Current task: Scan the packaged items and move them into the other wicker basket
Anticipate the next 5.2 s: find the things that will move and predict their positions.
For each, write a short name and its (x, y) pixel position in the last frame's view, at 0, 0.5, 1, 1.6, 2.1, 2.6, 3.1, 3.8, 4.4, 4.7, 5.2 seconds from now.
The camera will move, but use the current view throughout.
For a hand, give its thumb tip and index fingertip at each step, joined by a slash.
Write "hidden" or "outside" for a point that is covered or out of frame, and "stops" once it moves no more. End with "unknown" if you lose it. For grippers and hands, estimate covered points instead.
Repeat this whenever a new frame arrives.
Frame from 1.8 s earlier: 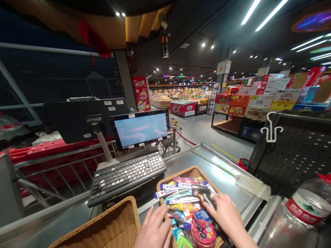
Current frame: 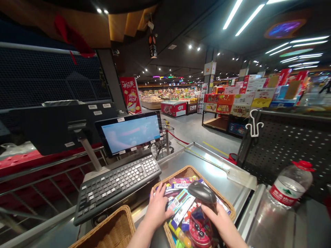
black handheld barcode scanner: (204, 196) (198, 206) (181, 202) (162, 208) (148, 223) (143, 235) (141, 247) (181, 206) (208, 183) (212, 182) (218, 179)
flat teal package: (180, 202) (177, 195) (163, 181) (144, 186) (124, 201) outside outside outside hidden hidden hidden
left hand: (173, 214)/(169, 205) (167, 204)/(170, 197) (152, 193)/(154, 186) (131, 200)/(133, 193) (109, 218)/(113, 209) outside outside outside (179, 187)/(181, 188) (179, 185)/(180, 187) (176, 191)/(178, 194)
right hand: (202, 203)/(198, 199) (196, 217)/(195, 217) (183, 216)/(177, 209) (165, 225)/(160, 219) (149, 241)/(146, 236) outside outside (180, 222)/(177, 220) (206, 193)/(204, 193) (209, 191)/(208, 192) (216, 191)/(213, 190)

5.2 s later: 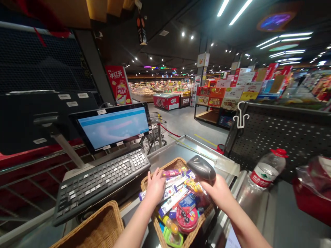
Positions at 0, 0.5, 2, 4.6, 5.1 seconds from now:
black handheld barcode scanner: (203, 170) (211, 173) (157, 207) hidden (176, 181)
white and purple candy stick pack: (153, 192) (156, 191) (139, 192) hidden hidden
white and purple candy stick pack: hidden hidden (146, 197) (146, 197) (155, 188)
left hand: (164, 184)/(166, 186) (158, 184)/(162, 186) (125, 193)/(133, 193) (130, 216)/(136, 204) (148, 187)/(151, 188)
right hand: (200, 182)/(198, 181) (208, 186)/(205, 182) (163, 225)/(160, 224) unknown

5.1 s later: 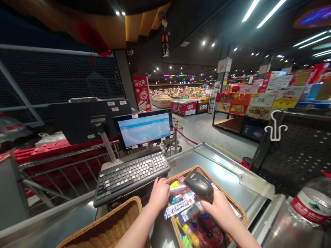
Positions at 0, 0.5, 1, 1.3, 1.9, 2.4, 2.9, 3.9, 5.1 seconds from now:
black handheld barcode scanner: (201, 187) (197, 185) (195, 186) (190, 188) (175, 194) (171, 197) (163, 202) (138, 234) (202, 188)
white and purple candy stick pack: (177, 191) (177, 189) (175, 190) (167, 180) (150, 175) (147, 176) (134, 186) outside hidden
white and purple candy stick pack: (179, 205) (179, 205) (179, 205) (179, 205) (179, 205) (179, 205) (179, 205) (179, 205) (187, 200)
left hand: (169, 189)/(172, 191) (170, 194)/(171, 190) (168, 192)/(170, 190) (159, 185)/(160, 183) (140, 183)/(142, 179) (135, 184)/(136, 182) (125, 193)/(127, 190) outside (180, 213)/(181, 212)
right hand: (201, 200)/(202, 202) (199, 198)/(198, 200) (197, 199)/(195, 201) (193, 202)/(192, 203) (180, 209)/(173, 201) (177, 213)/(168, 197) (170, 220)/(163, 211) outside/(138, 246) (205, 203)/(202, 201)

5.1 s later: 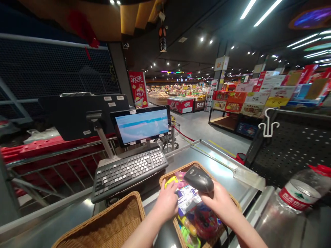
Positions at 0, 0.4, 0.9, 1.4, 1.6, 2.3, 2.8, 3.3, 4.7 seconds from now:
black handheld barcode scanner: (200, 181) (201, 179) (201, 180) (200, 184) (200, 184) (210, 186) (204, 185) (201, 185) (160, 205)
white and purple candy stick pack: (185, 193) (186, 192) (186, 192) (179, 192) (175, 184) (190, 190) (186, 190) (178, 183) (124, 193)
left hand: (178, 205)/(179, 204) (179, 200)/(183, 198) (181, 194)/(178, 188) (167, 197)/(168, 195) (166, 182)/(167, 182) (182, 199)/(183, 192) (180, 204)/(181, 200) (170, 188)/(171, 184) (111, 206)/(113, 204)
right hand: (203, 195)/(200, 193) (204, 191)/(199, 188) (204, 192)/(199, 189) (205, 199)/(198, 191) (205, 199)/(199, 195) (214, 199)/(208, 191) (207, 198)/(201, 192) (203, 199)/(199, 193) (167, 226)/(157, 209)

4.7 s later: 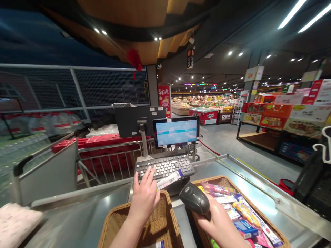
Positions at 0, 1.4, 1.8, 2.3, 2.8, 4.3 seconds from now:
black handheld barcode scanner: (196, 200) (179, 220) (207, 205) (248, 187) (255, 188) (231, 198)
white and purple candy stick pack: (169, 180) (148, 243) (148, 241) hidden hidden hidden
pink carded candy pack: (216, 189) (216, 189) (216, 189) (216, 189) (221, 185) (218, 170)
left hand: (156, 189)/(157, 189) outside/(141, 240) (165, 220)/(165, 223) (212, 192)/(212, 187) (213, 183)/(212, 186) (203, 182)/(199, 167)
right hand: (203, 218)/(193, 202) (186, 236)/(178, 228) (213, 222)/(207, 218) (249, 199)/(244, 196) (258, 199)/(251, 195) (240, 214)/(224, 197)

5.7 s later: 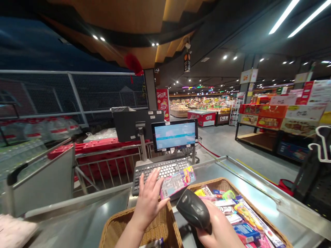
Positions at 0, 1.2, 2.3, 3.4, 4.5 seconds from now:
black handheld barcode scanner: (195, 211) (182, 210) (240, 185) (208, 189) (180, 200)
pink carded candy pack: (177, 182) (148, 240) (152, 237) stops
long white and blue candy pack: (226, 218) (226, 218) (226, 218) (196, 172) (160, 192)
left hand: (167, 193)/(164, 180) outside/(137, 236) (213, 203)/(213, 199) (182, 170)/(185, 174) (150, 190)/(153, 194)
right hand: (202, 229)/(189, 213) (188, 226)/(179, 214) (245, 197)/(241, 194) (214, 201)/(206, 187) (189, 218)/(175, 197)

